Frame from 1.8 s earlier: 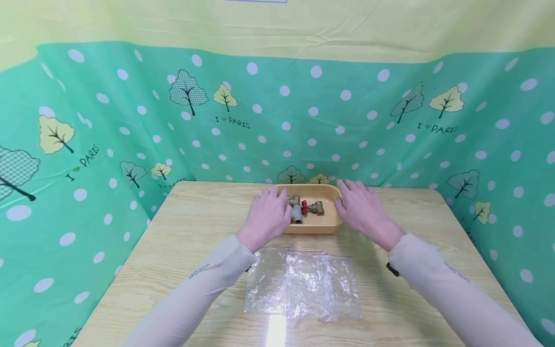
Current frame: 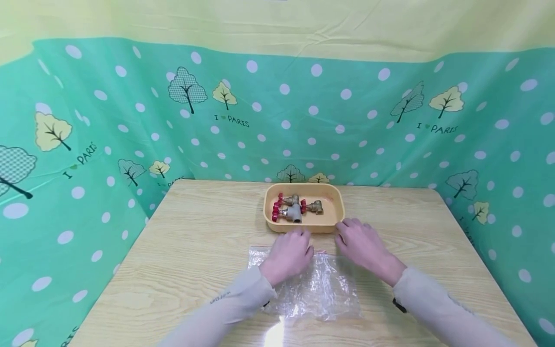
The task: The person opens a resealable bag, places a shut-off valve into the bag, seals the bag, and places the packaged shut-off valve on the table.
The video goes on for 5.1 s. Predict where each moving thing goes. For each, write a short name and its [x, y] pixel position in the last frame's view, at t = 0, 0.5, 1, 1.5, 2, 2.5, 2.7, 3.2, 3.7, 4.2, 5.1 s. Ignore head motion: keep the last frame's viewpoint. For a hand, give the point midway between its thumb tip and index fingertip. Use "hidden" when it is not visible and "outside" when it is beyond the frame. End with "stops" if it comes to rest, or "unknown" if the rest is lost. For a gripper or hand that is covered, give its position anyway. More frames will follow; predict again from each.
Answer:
clear resealable plastic bag: [338, 286] [338, 286] [338, 286] [338, 286] [337, 285] [337, 285] [337, 286] [337, 286] [337, 286] [334, 284] [330, 275]
left hand: [307, 247] [312, 260] [318, 268] [316, 272] [315, 273] [313, 274] [312, 274] [312, 274] [313, 274] [314, 272] [322, 260]
right hand: [336, 234] [340, 246] [345, 256] [347, 261] [347, 262] [347, 264] [346, 263] [348, 264] [348, 263] stops

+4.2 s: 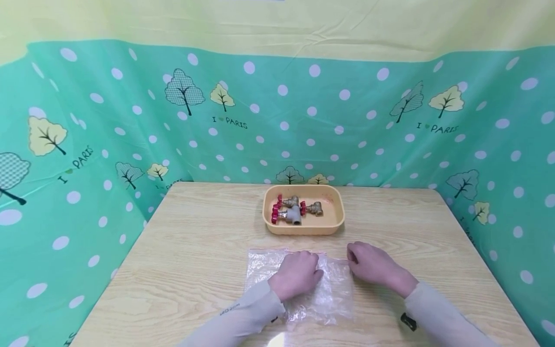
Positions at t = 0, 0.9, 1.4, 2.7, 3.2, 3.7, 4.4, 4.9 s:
clear resealable plastic bag: [335, 287] [330, 278] [329, 273] [320, 262] stops
left hand: [314, 275] [322, 263] [322, 266] [326, 246] [326, 245] [325, 246] [326, 251] [326, 250]
right hand: [350, 266] [351, 262] [349, 256] [335, 262] [332, 265] [327, 262] [325, 262] [331, 253]

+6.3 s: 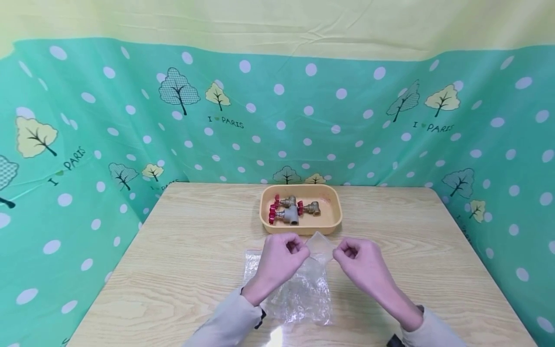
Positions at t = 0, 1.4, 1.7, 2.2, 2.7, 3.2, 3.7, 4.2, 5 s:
left hand: [303, 255] [326, 251] [324, 253] [326, 258] [321, 263] [323, 251] [324, 254] [323, 254] [319, 254]
right hand: [334, 258] [327, 253] [316, 264] [310, 255] [312, 250] [311, 260] [311, 262] [320, 238] [324, 191]

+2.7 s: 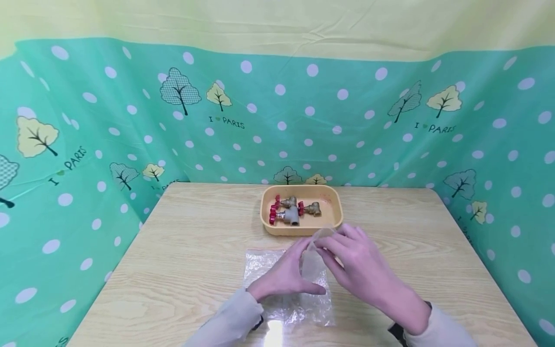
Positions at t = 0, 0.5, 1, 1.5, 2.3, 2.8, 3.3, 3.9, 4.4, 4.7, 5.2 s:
left hand: [322, 264] [324, 252] [325, 255] [324, 255] [320, 255] stops
right hand: [313, 251] [312, 261] [312, 263] [321, 239] [325, 191] [316, 199] [314, 211] [314, 211] [317, 212] [318, 214] [317, 218]

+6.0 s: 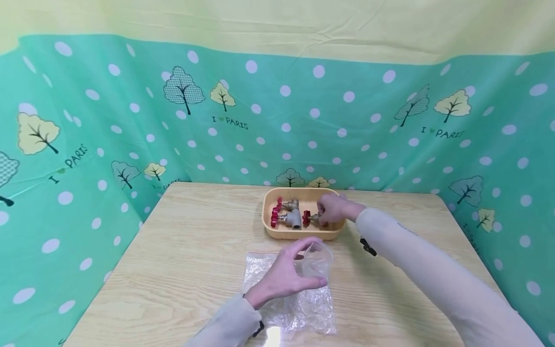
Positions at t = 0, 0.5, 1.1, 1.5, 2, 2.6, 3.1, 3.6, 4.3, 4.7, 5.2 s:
brass shut-off valve with red handwheel: [314, 219] [313, 217] [313, 218] [316, 219] [316, 215] [320, 212] [322, 211] [326, 213] [327, 224] [326, 232] [325, 243]
right hand: [320, 221] [312, 216] [312, 216] [313, 216] [313, 215] [320, 210] [322, 210] [325, 210] [329, 223] [327, 231] [327, 240]

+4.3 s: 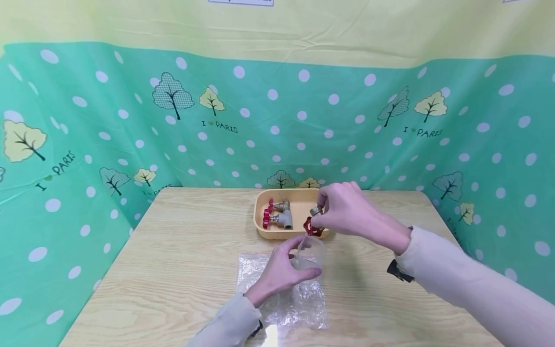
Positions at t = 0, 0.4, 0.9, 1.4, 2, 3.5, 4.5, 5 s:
brass shut-off valve with red handwheel: [315, 221] [314, 228] [313, 238] [315, 242] [312, 245] [310, 250] stops
right hand: [318, 220] [315, 228] [316, 236] [316, 240] [313, 244] [312, 250] stops

